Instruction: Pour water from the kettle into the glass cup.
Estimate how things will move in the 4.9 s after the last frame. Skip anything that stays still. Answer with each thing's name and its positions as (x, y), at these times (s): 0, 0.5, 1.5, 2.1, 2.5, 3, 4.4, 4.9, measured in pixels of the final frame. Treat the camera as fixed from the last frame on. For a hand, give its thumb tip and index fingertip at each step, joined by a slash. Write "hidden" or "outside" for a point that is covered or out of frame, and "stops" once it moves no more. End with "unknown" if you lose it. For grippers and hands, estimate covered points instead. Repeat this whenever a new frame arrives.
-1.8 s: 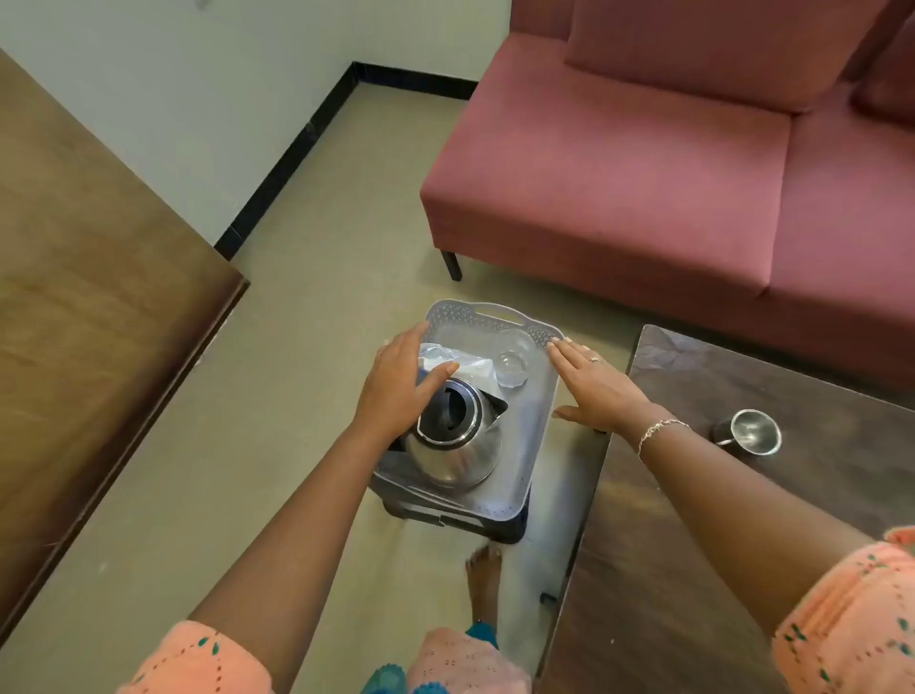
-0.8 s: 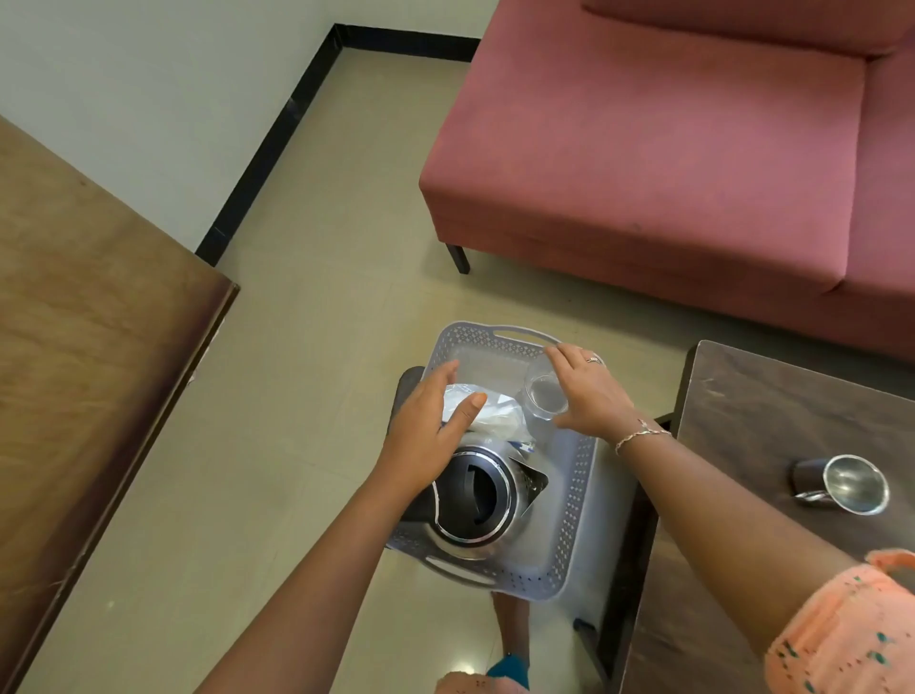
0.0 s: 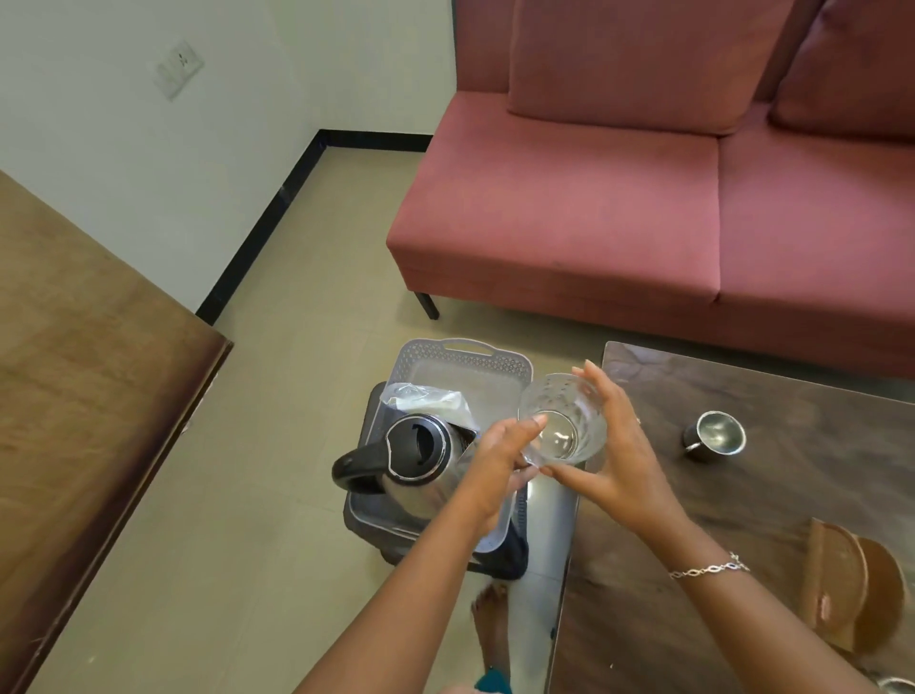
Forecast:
steel electric kettle: (420, 462) (420, 462) (425, 466) (458, 455) (491, 446) (644, 521) (863, 657) (883, 671)
clear glass cup: (562, 422) (608, 480) (581, 467) (619, 462) (704, 513) (801, 561) outside outside
left hand: (547, 425)/(546, 430) (539, 437)/(546, 440) (368, 487)/(361, 466) (407, 480)/(402, 460) (407, 455)/(423, 434) (571, 496)/(581, 490) outside outside
right hand: (532, 466)/(573, 367) (571, 530)/(618, 431) (560, 517)/(591, 427) (592, 514)/(626, 424) (651, 561)/(699, 457) (727, 599)/(785, 490) outside outside

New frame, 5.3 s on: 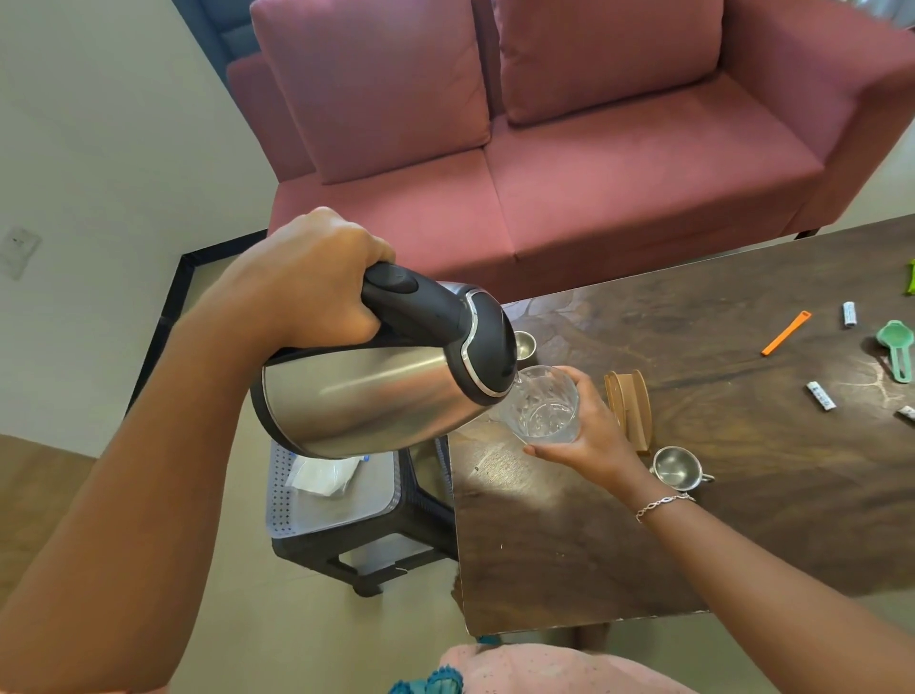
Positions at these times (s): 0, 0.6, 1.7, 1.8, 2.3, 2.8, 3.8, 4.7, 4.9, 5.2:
steel electric kettle: (386, 373) (393, 372) (395, 368) (394, 368) (395, 368) (396, 372) (403, 367) (409, 376) (408, 381) (406, 385)
clear glass cup: (540, 406) (548, 409) (558, 413) (559, 415) (559, 415) (559, 416) (560, 417) (570, 431) stops
left hand: (353, 305)/(350, 302) (361, 301)/(359, 296) (367, 293)/(362, 289) (367, 294)/(362, 291) (372, 295)/(367, 294) (370, 298)/(368, 297) (378, 291)/(381, 288) (392, 301)/(396, 297) (392, 302)/(396, 302) (390, 304)/(391, 304)
right hand: (520, 450)/(545, 372) (527, 452)/(554, 374) (539, 457)/(566, 381) (539, 457)/(567, 382) (539, 459)/(567, 382) (539, 459)/(567, 383) (540, 459)/(568, 384) (552, 475)/(580, 399) stops

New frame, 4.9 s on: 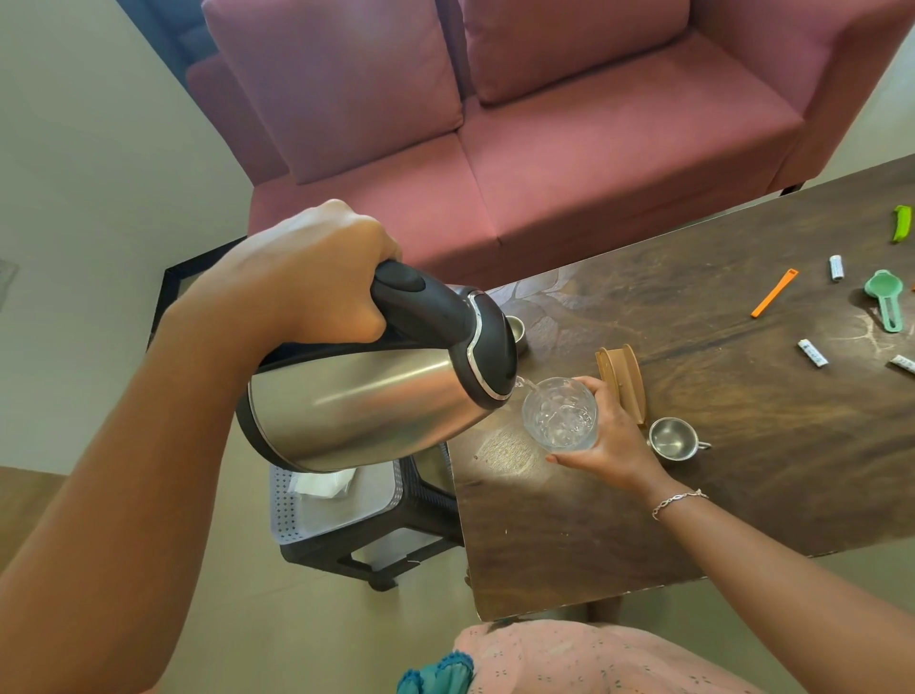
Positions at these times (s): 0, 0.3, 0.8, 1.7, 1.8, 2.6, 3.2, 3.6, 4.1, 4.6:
steel electric kettle: (379, 382) (378, 386) (383, 386) (380, 370) (378, 369) (371, 370) (369, 370) (371, 367) (364, 368) (355, 372)
clear glass cup: (559, 415) (558, 417) (558, 414) (554, 410) (554, 411) (552, 414) (547, 413) (545, 411) (537, 404) (517, 400)
left hand: (356, 302)/(356, 303) (354, 304)/(353, 306) (363, 303)/(363, 303) (359, 287)/(358, 286) (358, 284)/(356, 284) (349, 284)/(346, 279) (355, 282)/(350, 278) (352, 282)/(351, 276) (348, 284)/(347, 282) (320, 302)/(314, 295)
right hand: (545, 461)/(567, 382) (544, 463)/(567, 384) (543, 459)/(567, 381) (538, 456)/(563, 378) (538, 456)/(563, 378) (536, 460)/(561, 383) (532, 459)/(555, 380) (531, 456)/(554, 376) (522, 451)/(545, 371) (504, 448)/(526, 366)

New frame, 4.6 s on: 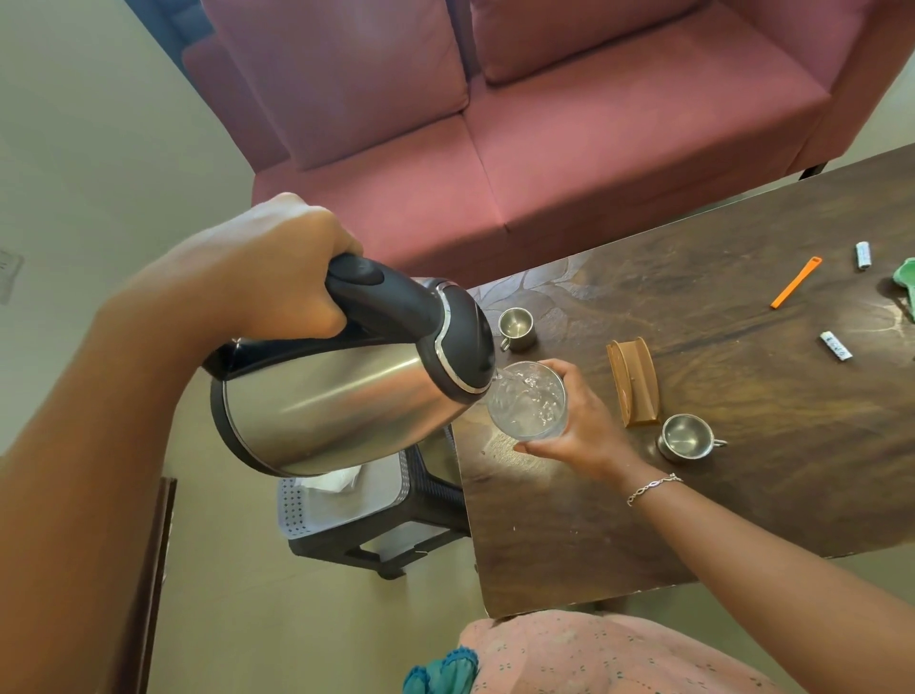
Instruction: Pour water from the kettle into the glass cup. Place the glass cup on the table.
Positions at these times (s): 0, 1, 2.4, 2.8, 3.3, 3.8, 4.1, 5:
steel electric kettle: (356, 379) (315, 433) (345, 447) (342, 447) stops
clear glass cup: (526, 401) (478, 390) (451, 384) (464, 387) (496, 385) (559, 395) (601, 393) (742, 363)
left hand: (317, 308)/(310, 302) (228, 452)/(234, 426) (330, 489)/(319, 488) (330, 479)/(302, 484) (413, 368)/(418, 368) (519, 381)/(531, 390) (572, 378)/(583, 382) (652, 403)/(640, 393)
right hand: (513, 451)/(536, 366) (435, 439)/(450, 359) (384, 423)/(412, 350) (413, 432)/(427, 354) (453, 427)/(473, 348) (521, 431)/(551, 353) (578, 426)/(607, 337) (743, 379)/(758, 315)

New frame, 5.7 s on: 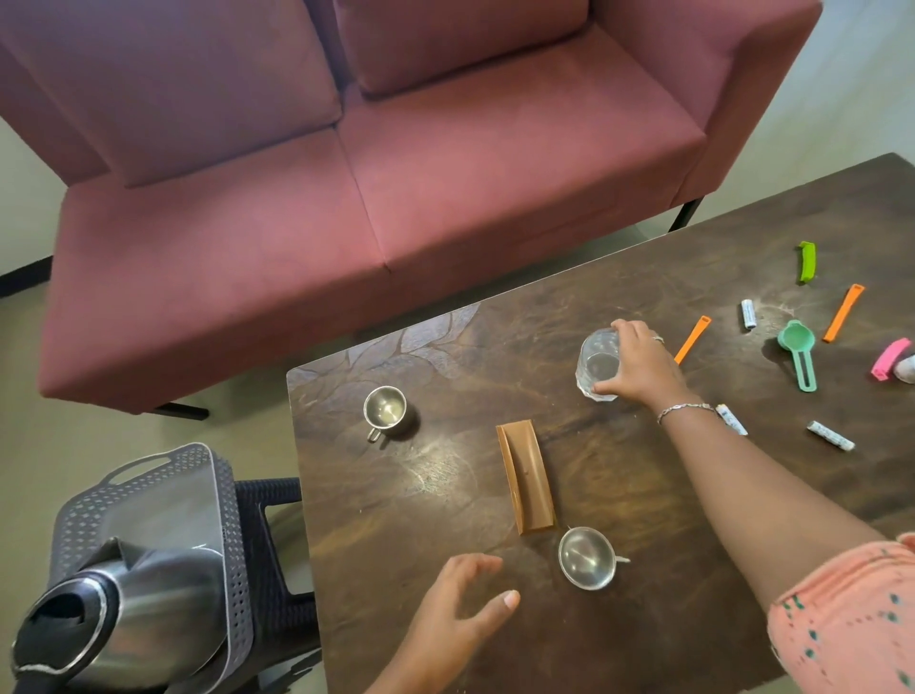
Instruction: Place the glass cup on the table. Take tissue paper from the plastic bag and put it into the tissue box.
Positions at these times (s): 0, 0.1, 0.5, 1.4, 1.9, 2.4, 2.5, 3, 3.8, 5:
steel electric kettle: (126, 618) (126, 618) (126, 618) (126, 618) (126, 618) (126, 618) (126, 618) (130, 623) (122, 621) (151, 610)
clear glass cup: (600, 365) (596, 347) (586, 330) (595, 324) stops
zip plastic bag with tissues: (72, 631) (72, 631) (72, 631) (72, 631) (72, 631) (72, 631) (72, 631) (99, 608) outside (60, 465)
left hand: (515, 593)/(508, 564) (513, 585)/(507, 552) (477, 556)/(470, 513) (383, 559)/(359, 494) (86, 595)/(70, 544) (10, 651)/(15, 654) (41, 642)/(51, 637) (101, 610)/(73, 623) outside outside
right hand: (594, 388)/(612, 327) (588, 371)/(607, 313) (575, 354)/(595, 302) (483, 421)/(496, 353) (215, 534)/(206, 454) (88, 531)/(65, 525) (96, 527)/(71, 535) (97, 533)/(72, 563) (86, 565)/(69, 574) (46, 472)/(56, 453)

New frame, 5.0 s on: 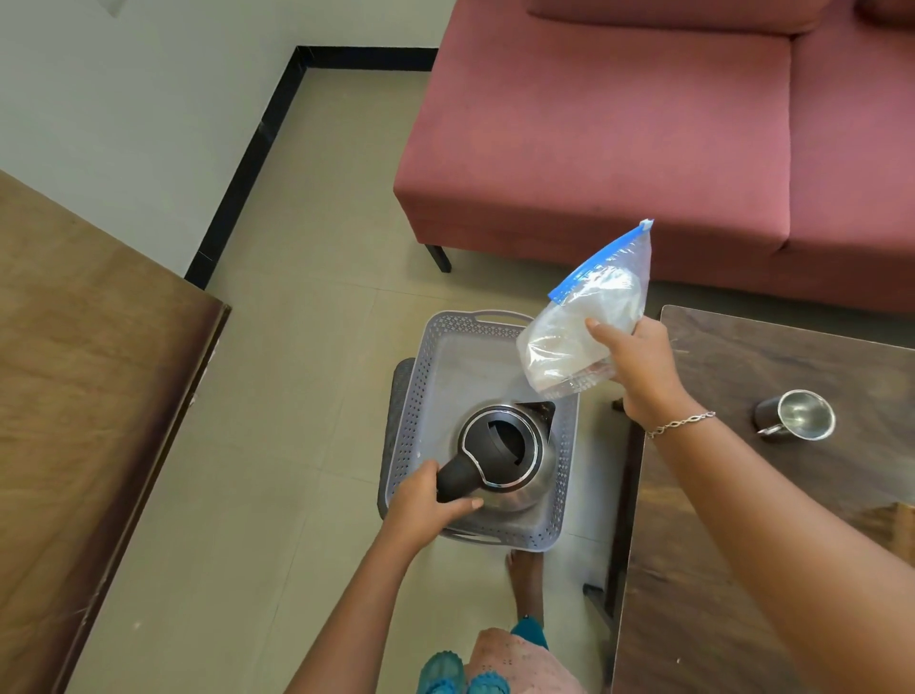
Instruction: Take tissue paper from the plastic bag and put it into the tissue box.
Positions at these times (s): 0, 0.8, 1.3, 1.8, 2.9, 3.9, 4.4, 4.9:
zip plastic bag with tissues: (589, 318) (626, 331) (643, 333) (854, 442) outside outside outside outside
left hand: (482, 499)/(446, 488) (525, 509)/(500, 513) (531, 508)/(494, 520) (782, 492)/(758, 475) outside outside outside outside
right hand: (589, 321)/(591, 305) (626, 335)/(629, 318) (646, 339)/(645, 322) (882, 461)/(860, 432) outside outside outside outside

